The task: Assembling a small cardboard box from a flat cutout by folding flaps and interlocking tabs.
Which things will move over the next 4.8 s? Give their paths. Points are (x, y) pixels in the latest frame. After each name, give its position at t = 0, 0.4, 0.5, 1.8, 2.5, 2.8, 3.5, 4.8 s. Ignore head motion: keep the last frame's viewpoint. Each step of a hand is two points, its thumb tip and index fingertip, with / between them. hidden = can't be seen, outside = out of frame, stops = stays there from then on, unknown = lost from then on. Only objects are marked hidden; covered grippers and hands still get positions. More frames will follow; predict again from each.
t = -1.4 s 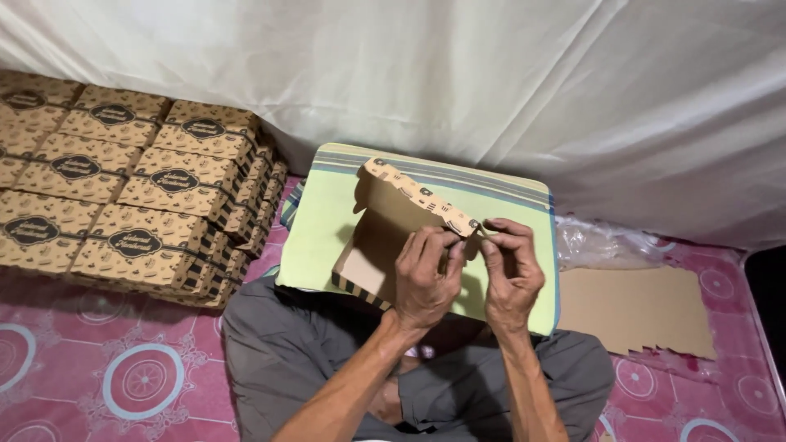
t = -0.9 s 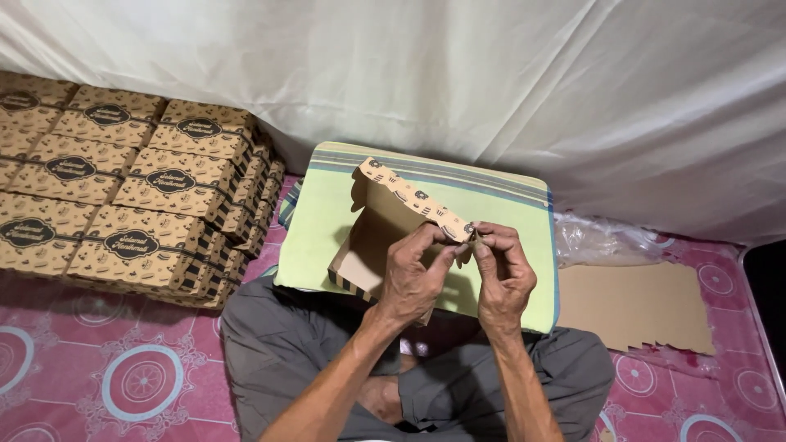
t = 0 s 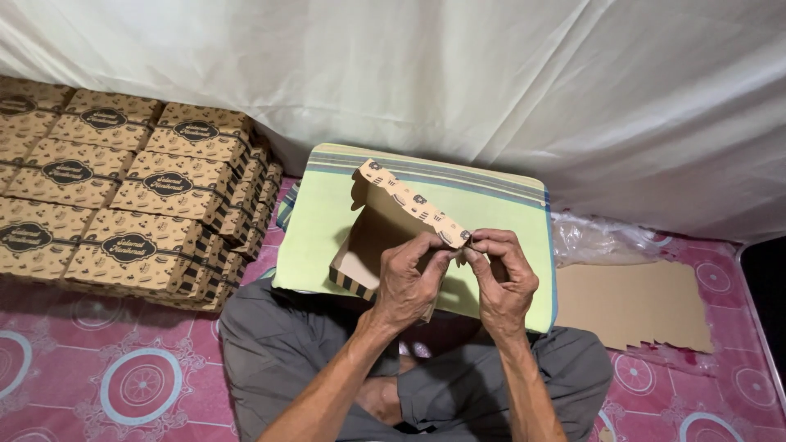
small printed brown cardboard box: (393, 237) (394, 240) (394, 240) (394, 235) (398, 237) (398, 233) (399, 238) (421, 263)
left hand: (453, 251)/(453, 256) (457, 255)/(454, 260) (455, 257)/(453, 261) (454, 253)/(450, 258) (466, 234)/(463, 237) (466, 229)/(464, 236) (457, 243)/(451, 235) (376, 300)/(389, 279)
right hand: (468, 250)/(471, 248) (470, 249)/(471, 248) (467, 248)/(471, 248) (465, 250)/(466, 246) (481, 240)/(481, 234) (486, 242)/(484, 236) (468, 236)/(501, 217) (481, 282)/(465, 263)

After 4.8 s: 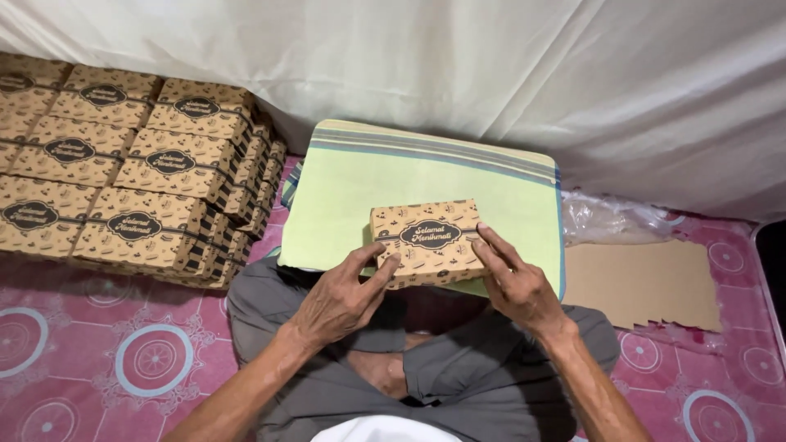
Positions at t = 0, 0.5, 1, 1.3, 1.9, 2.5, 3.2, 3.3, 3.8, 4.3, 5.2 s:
small printed brown cardboard box: (429, 242) (427, 241) (426, 240) (424, 238) (428, 238) (433, 240) (424, 239) (422, 239) (425, 238) (423, 238) (361, 243)
left hand: (383, 280)/(396, 259) (386, 282)/(391, 265) (418, 280)/(424, 270) (432, 274)/(443, 269) (390, 230)/(384, 212) (430, 209)/(420, 205) (403, 200)/(409, 199) (392, 197)/(395, 200) (373, 199)/(377, 217) (379, 216)/(383, 236) (336, 284)/(294, 256)
right hand: (490, 262)/(474, 242) (482, 281)/(473, 247) (453, 273)/(442, 255) (454, 270)/(441, 254) (450, 273)/(445, 253) (452, 198)/(448, 206) (457, 194)/(451, 207) (456, 193)/(450, 208) (453, 196)/(444, 200) (454, 198)/(445, 205) (418, 209)/(411, 217)

